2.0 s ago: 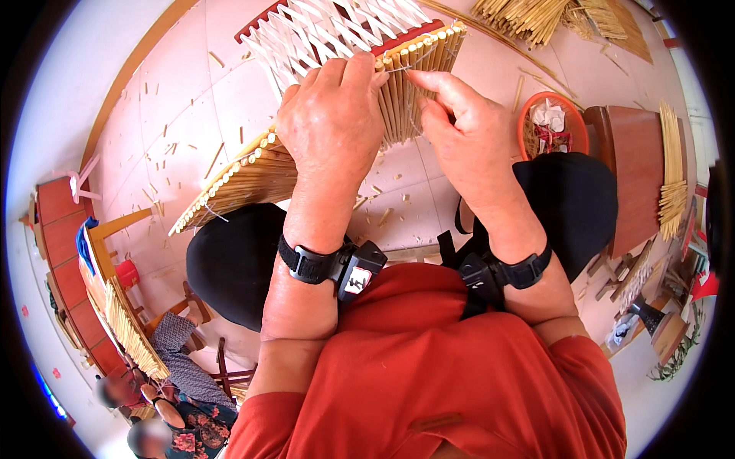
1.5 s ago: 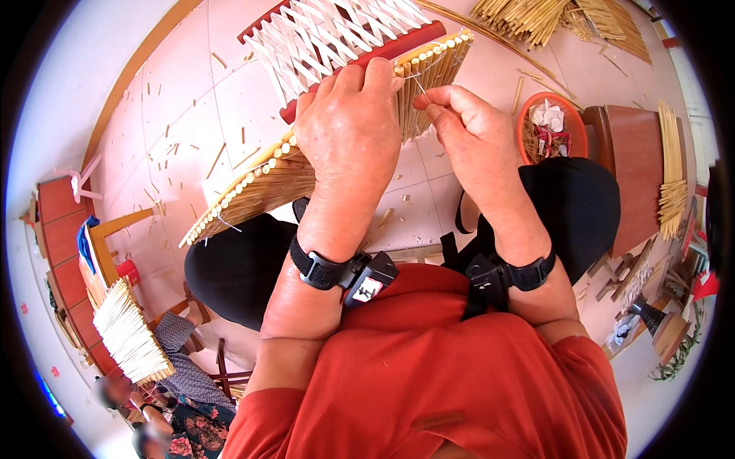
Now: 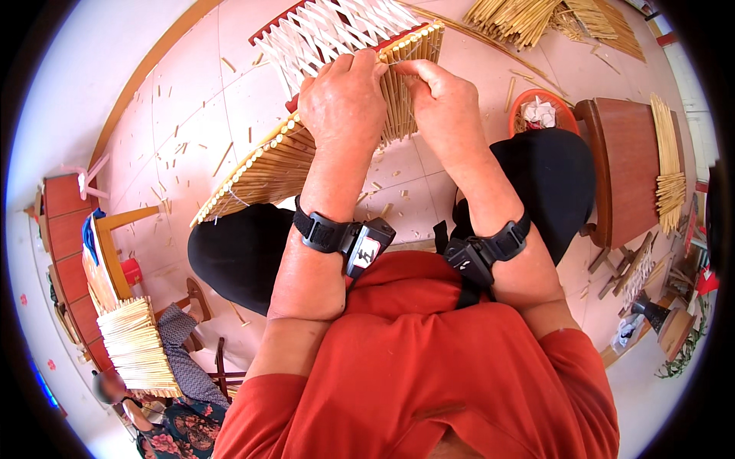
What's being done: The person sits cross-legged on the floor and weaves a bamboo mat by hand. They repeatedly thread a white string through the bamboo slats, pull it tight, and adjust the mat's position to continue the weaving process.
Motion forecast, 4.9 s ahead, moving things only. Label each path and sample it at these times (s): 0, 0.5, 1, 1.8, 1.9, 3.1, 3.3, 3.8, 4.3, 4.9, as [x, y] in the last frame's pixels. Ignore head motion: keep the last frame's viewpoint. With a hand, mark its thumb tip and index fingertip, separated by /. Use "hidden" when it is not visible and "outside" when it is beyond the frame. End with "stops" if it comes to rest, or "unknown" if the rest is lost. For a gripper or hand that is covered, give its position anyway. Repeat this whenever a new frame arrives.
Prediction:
bamboo slat mat: [299, 149] [295, 151] [294, 154] [294, 154] [294, 154] [293, 152] [294, 151] [297, 156] [295, 164] [272, 135]
white string with needle: [396, 64] [397, 64] [392, 63] [389, 60] [389, 61] [387, 59] [387, 58] [390, 59] [340, 83] [261, 133]
left hand: [379, 66]/[368, 60] [376, 65]/[365, 56] [376, 64]/[366, 56] [372, 62]/[360, 61] [371, 63]/[360, 62] [371, 64]/[359, 55] [370, 64]/[359, 53] [376, 68]/[362, 56] [370, 76]/[369, 62] [185, 107]/[181, 71]
right hand: [413, 80]/[402, 70] [410, 75]/[401, 68] [404, 75]/[397, 76] [406, 72]/[395, 64] [406, 71]/[396, 64] [400, 66]/[399, 64] [401, 63]/[398, 62] [399, 62]/[405, 54] [397, 60]/[398, 56] [496, 48]/[485, 30]

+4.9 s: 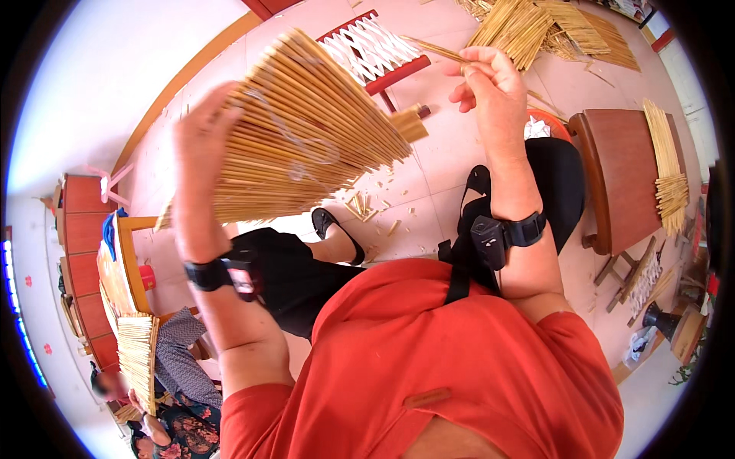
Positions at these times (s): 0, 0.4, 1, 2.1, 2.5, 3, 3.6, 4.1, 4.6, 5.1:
bamboo slat mat: [301, 138] [319, 114] [340, 88] [332, 102] [360, 100] [370, 119] [364, 107] [357, 99] stops
white string with needle: [293, 135] hidden hidden [363, 137] [353, 135] [327, 131] [347, 130] [356, 123] [371, 137] [374, 127]
right hand: [468, 67]/[458, 55] [427, 83]/[418, 77] [467, 84]/[463, 74] [372, 144]/[371, 142] [358, 144]/[356, 143] [302, 67]/[305, 78] [373, 5]/[374, 11] [374, 134]/[376, 129] [375, 141]/[389, 141] [371, 118]/[378, 122]

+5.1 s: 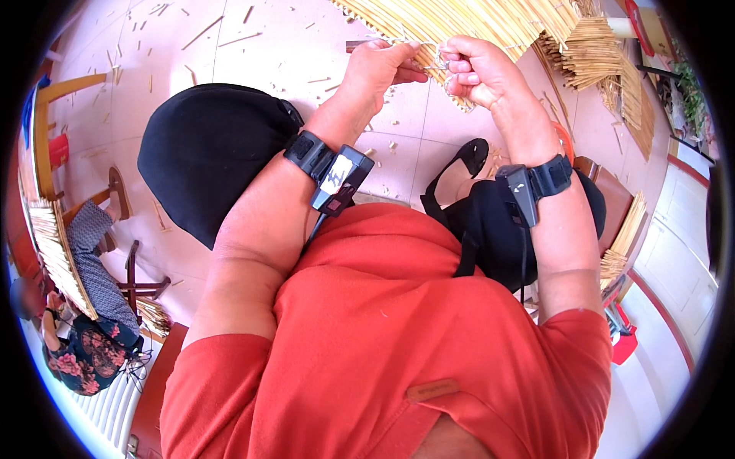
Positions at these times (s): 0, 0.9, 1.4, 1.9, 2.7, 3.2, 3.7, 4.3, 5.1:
bamboo slat mat: [459, 21] [459, 33] [465, 35] [465, 32] [459, 29] [457, 17] [457, 17] [453, 13] [448, 16]
white string with needle: [434, 52] [554, 94] [553, 104] [563, 117] [457, 73] [436, 59] [432, 47] [432, 43] [458, 72]
left hand: [416, 43]/[417, 52] [403, 63]/[418, 70] [423, 66]/[434, 75] [437, 65]/[443, 75] [443, 84]/[444, 84] [439, 90]/[442, 88] [429, 91]/[433, 92] [421, 47]/[422, 36] [359, 3]/outside

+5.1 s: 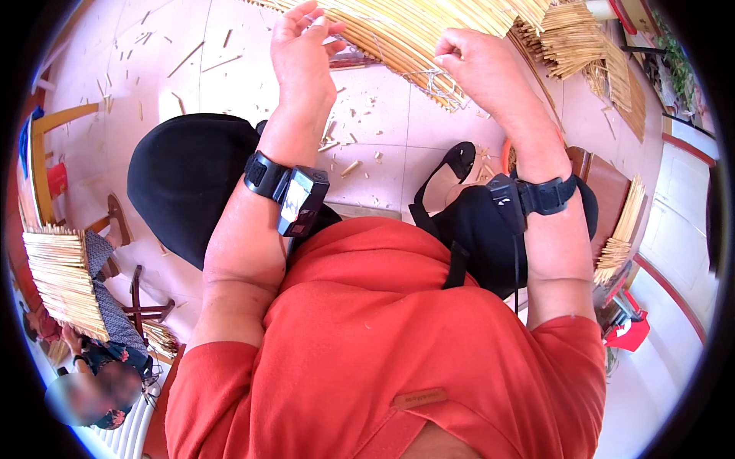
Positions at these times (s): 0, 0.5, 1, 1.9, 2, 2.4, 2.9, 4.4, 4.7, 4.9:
bamboo slat mat: [408, 25] [408, 25] [408, 25] [419, 29] [420, 29] [415, 25] [410, 25] [423, 36] stops
white string with needle: [427, 76] [357, 15] [370, 12] [438, 80] [439, 81] [443, 86] [414, 62] [428, 66] [425, 65] [479, 36]
left hand: [322, 19]/[316, 5] [316, 37]/[307, 21] [324, 45]/[320, 29] [389, 66]/[399, 40] [394, 73]/[407, 48] [403, 76]/[413, 62] [391, 65]/[394, 61] [400, 6]/[400, 7] [404, 3]/[401, 4] [399, 0]/outside
right hand: [443, 56]/[442, 55] [422, 57]/[422, 54] [445, 38]/[451, 42] [462, 85]/[465, 79] [463, 88]/[466, 82] [466, 79]/[467, 73] [432, 63]/[434, 64] unknown

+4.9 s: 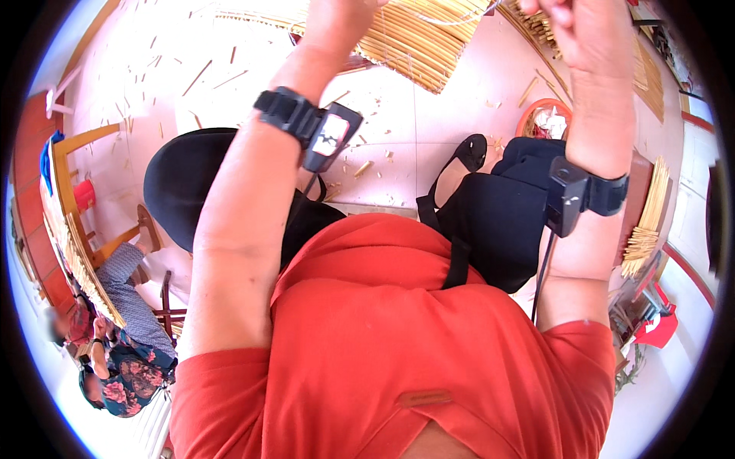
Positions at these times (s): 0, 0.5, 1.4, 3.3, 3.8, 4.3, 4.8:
bamboo slat mat: [408, 34] [408, 34] [408, 34] [396, 31] [391, 28] [399, 26] [398, 10]
white string with needle: [442, 21] [381, 41] [395, 65] [372, 59] [371, 56] [376, 63] [381, 53]
left hand: [368, 2]/outside [331, 42]/[341, 47] [379, 111]/[378, 106] [347, 45]/[370, 55] [352, 47]/[363, 53] [354, 48]/[370, 56] [364, 50]/[377, 56]
right hand: outside [432, 25]/[432, 27] [404, 57]/[407, 55] [377, 47]/[387, 48] [386, 52]/[391, 47] [395, 55]/[395, 54] [412, 62]/[415, 59]

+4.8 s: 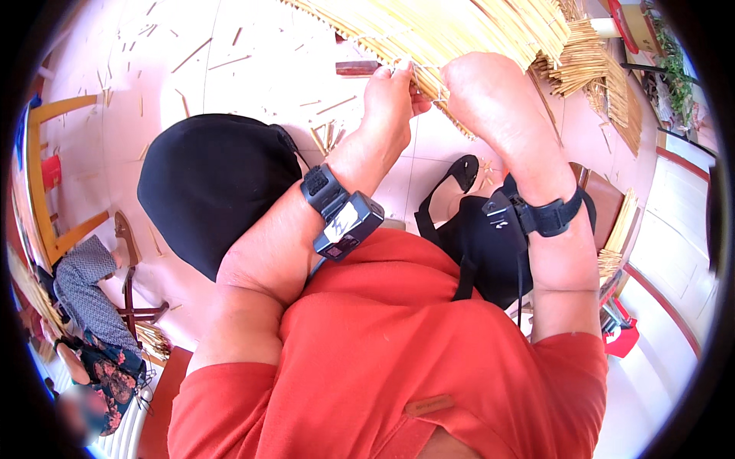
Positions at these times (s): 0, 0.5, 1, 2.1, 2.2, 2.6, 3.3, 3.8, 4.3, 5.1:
bamboo slat mat: [436, 29] [426, 23] [428, 19] [622, 44] [659, 55] hidden outside [401, 19] [385, 46] [403, 47]
white string with needle: [425, 71] [401, 52] [407, 63] outside hidden hidden [527, 47] [433, 104] [439, 123] [437, 125]
left hand: [405, 62]/[415, 72] [405, 66]/[417, 71] [413, 69]/[420, 71] [425, 31]/[436, 45] [426, 44]/[435, 58] [430, 60]/[435, 73] [484, 122]/[484, 112] [401, 85]/[408, 92] [384, 96]/[380, 98] [395, 108]/[397, 125]
right hand: [458, 90]/[459, 87] [446, 98]/[446, 93] [437, 104]/[438, 101] [612, 145]/[635, 96] [641, 177]/[665, 129] [678, 231]/[700, 193] [598, 168]/[606, 123] [476, 136]/[459, 112] [424, 145]/[418, 154] [409, 127]/[411, 116]

